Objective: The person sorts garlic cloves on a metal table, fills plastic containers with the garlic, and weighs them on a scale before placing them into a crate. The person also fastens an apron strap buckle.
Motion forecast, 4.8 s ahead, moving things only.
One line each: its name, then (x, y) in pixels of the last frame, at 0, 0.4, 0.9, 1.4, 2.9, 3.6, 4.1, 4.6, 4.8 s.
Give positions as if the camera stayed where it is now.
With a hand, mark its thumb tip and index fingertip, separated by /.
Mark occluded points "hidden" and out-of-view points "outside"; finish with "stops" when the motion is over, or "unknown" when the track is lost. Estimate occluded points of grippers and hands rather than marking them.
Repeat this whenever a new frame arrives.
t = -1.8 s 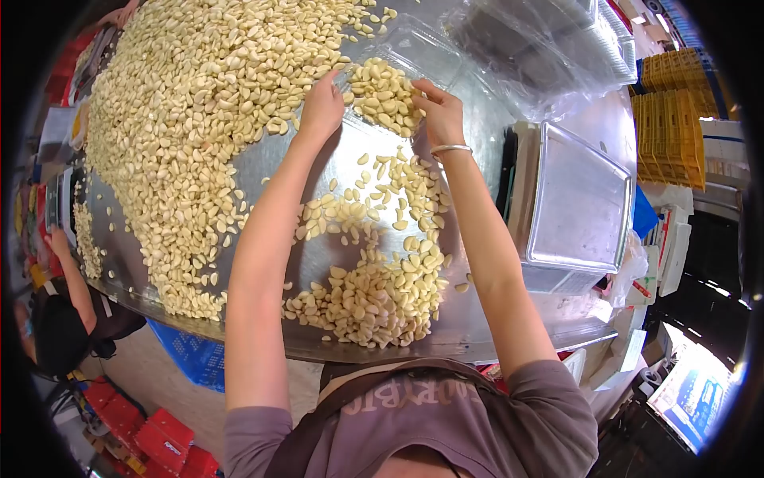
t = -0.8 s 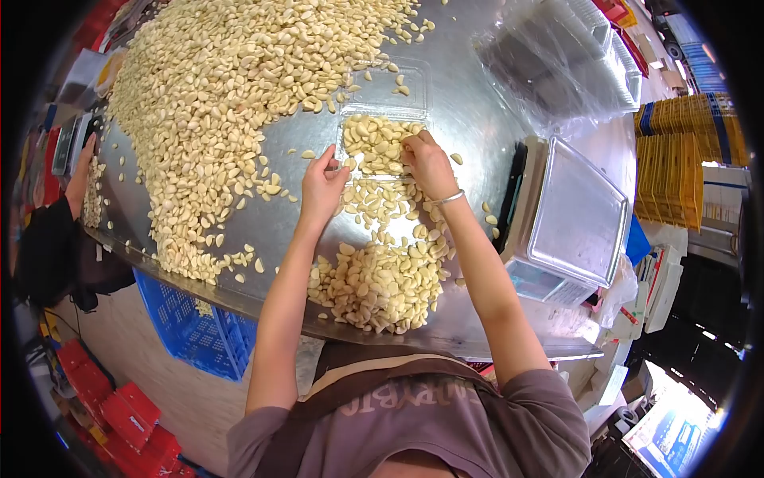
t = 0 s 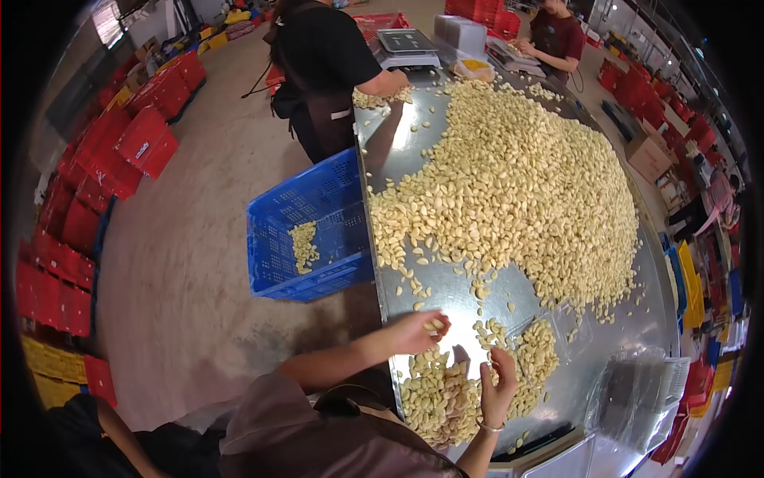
double handful of garlic cloves: hidden hidden (444, 401) (463, 397) hidden hidden hidden hidden hidden
left hand: (440, 310)/(444, 319) (313, 225)/(301, 216) (448, 369)/(448, 348) (466, 370)/(471, 374) (521, 330)/(527, 316) (443, 294)/(451, 296) (348, 235)/(349, 230) (508, 330)/(511, 318) (516, 337)/(518, 319)
right hand: (482, 366)/(493, 353) (510, 426)/(518, 423) (489, 424)/(497, 417) (488, 395)/(488, 385) (558, 369)/(564, 364) (511, 381)/(516, 376) (478, 380)/(490, 377) (553, 356)/(556, 356) (570, 354)/(579, 350)

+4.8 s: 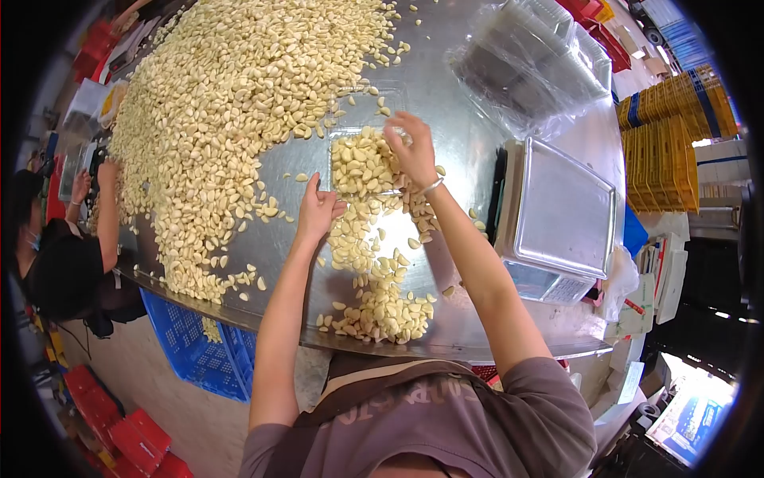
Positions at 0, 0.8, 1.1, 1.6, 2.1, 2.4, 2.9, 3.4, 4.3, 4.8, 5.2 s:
clear plastic clamshell container: (365, 159) (459, 189) (547, 204) stops
left hand: (333, 191)/(318, 176) (404, 176)/(404, 154) (524, 169)/(523, 153) (551, 208)/(553, 189) (577, 202)/(575, 186) (577, 204)/(576, 191) (577, 176)/(571, 168) (386, 200)/(377, 195) (563, 219)/(566, 212) (553, 175)/(549, 172) (366, 187)/(360, 186)
right hand: (386, 133)/(392, 117) (531, 177)/(529, 169) (595, 226)/(594, 220) (590, 296)/(592, 286) (582, 311)/(583, 305) (577, 311)/(577, 307) (579, 312)/(578, 308) (576, 307)/(575, 303) (571, 291)/(570, 287) (571, 294)/(569, 290) (579, 292)/(577, 289)

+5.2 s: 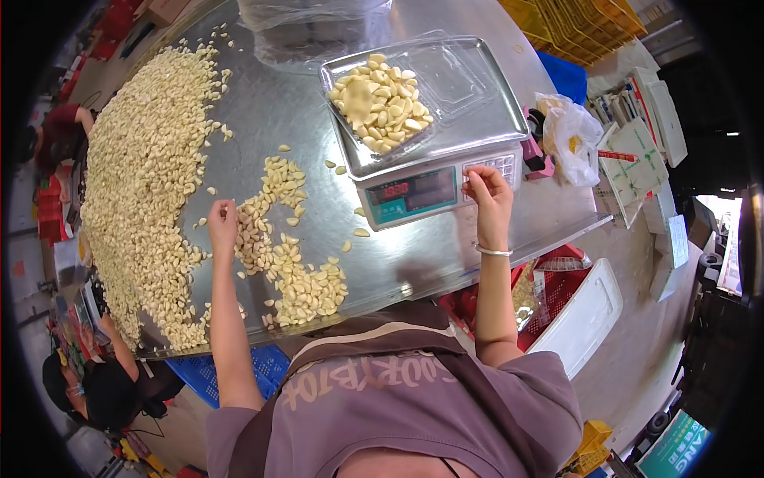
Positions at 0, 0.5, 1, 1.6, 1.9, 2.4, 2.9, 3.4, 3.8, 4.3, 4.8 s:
clear plastic clamshell container: (381, 103) (381, 103) (381, 103) (381, 103) (381, 103) (381, 116) (393, 113) (390, 102) (406, 90) (419, 114) (401, 236)
left hand: (232, 202)/(232, 203) (399, 120)/(393, 83) (408, 109)/(407, 95) (271, 175)/(269, 175) (277, 156)/(272, 154) (309, 86)/(325, 106) (331, 126)/(329, 122) (330, 115)/(321, 113) (392, 94)/(341, 81) (379, 103)/(416, 101) (380, 203)/(410, 216)
right hand: (472, 173)/(469, 170) (447, 169)/(444, 166) (449, 172)/(447, 169) (473, 164)/(470, 160) (470, 127)/(478, 116) (409, 134)/(415, 108) (440, 148)/(454, 124) (560, 128)/(561, 125) (566, 143)/(569, 146) (593, 136)/(592, 130) (471, 162)/(451, 160)

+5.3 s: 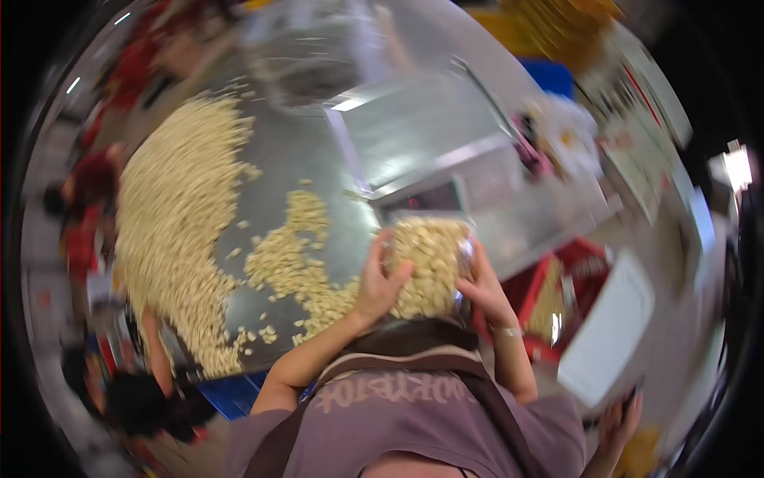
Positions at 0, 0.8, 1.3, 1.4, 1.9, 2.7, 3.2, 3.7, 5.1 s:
clear plastic clamshell container: (426, 265) (544, 316) stops
left hand: (410, 266)/(391, 229) (435, 302)/(446, 289) (304, 369)/(297, 364) (294, 366)/(289, 360) (298, 351)/(284, 331) (298, 342)/(293, 334) (288, 340)/(286, 331) (281, 336)/(278, 329) (323, 369)/(322, 363)
right hand: (451, 285)/(462, 235) (555, 310)/(561, 313) (552, 283)/(553, 277) (564, 322)/(561, 317) (410, 287)/(407, 288) (355, 318)/(353, 307) (360, 303)/(353, 290) (351, 302)/(344, 292) (339, 357)/(326, 349)

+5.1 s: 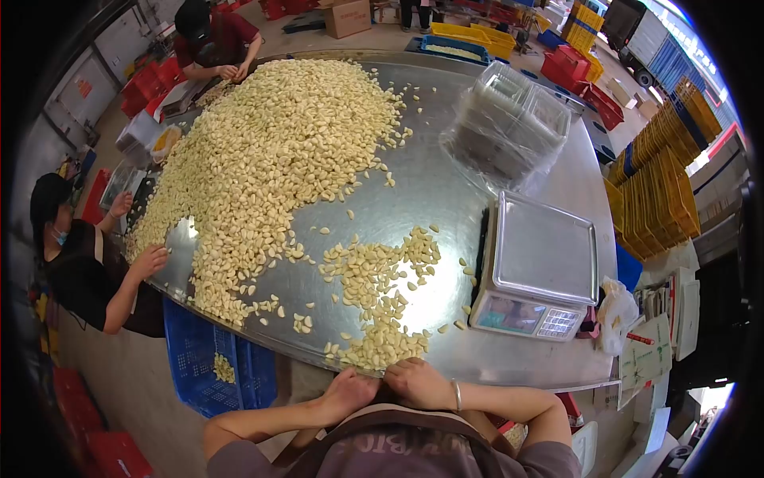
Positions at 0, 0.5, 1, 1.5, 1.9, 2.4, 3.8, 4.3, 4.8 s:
left hand: (370, 395)/(372, 389) (364, 400)/(369, 380) (371, 390)/(379, 373) (387, 398)/(395, 383) (372, 402)/(384, 387) (357, 409)/(371, 396) (373, 413)/(393, 408) (380, 408)/(398, 400) (389, 438)/(395, 436)
right hand: (400, 394)/(393, 381) (403, 390)/(400, 377) (402, 390)/(396, 375) (411, 405)/(412, 373) (400, 413)/(409, 383) (387, 440)/(391, 426) outside outside outside

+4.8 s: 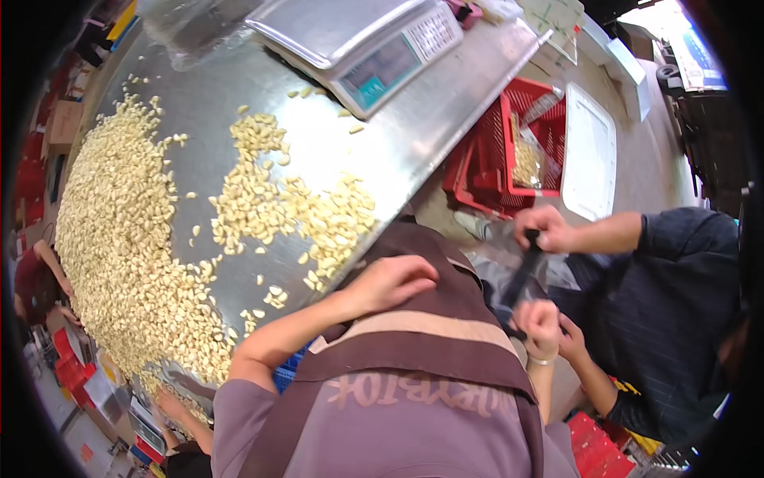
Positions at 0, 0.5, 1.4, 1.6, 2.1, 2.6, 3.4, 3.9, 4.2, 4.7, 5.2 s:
batch of peeled garlic cloves: hidden hidden hidden hidden (162, 259) (220, 210) hidden hidden hidden hidden hidden
left hand: (431, 285)/(433, 276) (459, 257)/(469, 239) (256, 215)/(237, 201) (193, 280)/(182, 286) (161, 273)/(154, 276) (255, 219)/(223, 218) (192, 229)/(189, 227) (221, 236)/(219, 234) (227, 233)/(224, 235) (207, 283)/(212, 281) (220, 282)/(223, 268)
right hand: (528, 324)/(531, 325) (644, 298)/(647, 294) (341, 20)/(316, 17) (189, 138)/(196, 140) (167, 247)/(156, 246) (207, 194)/(193, 196) (214, 210)/(211, 210) (218, 215)/(210, 213) (216, 215)/(211, 210) (201, 226)/(199, 224) (216, 289)/(210, 289)

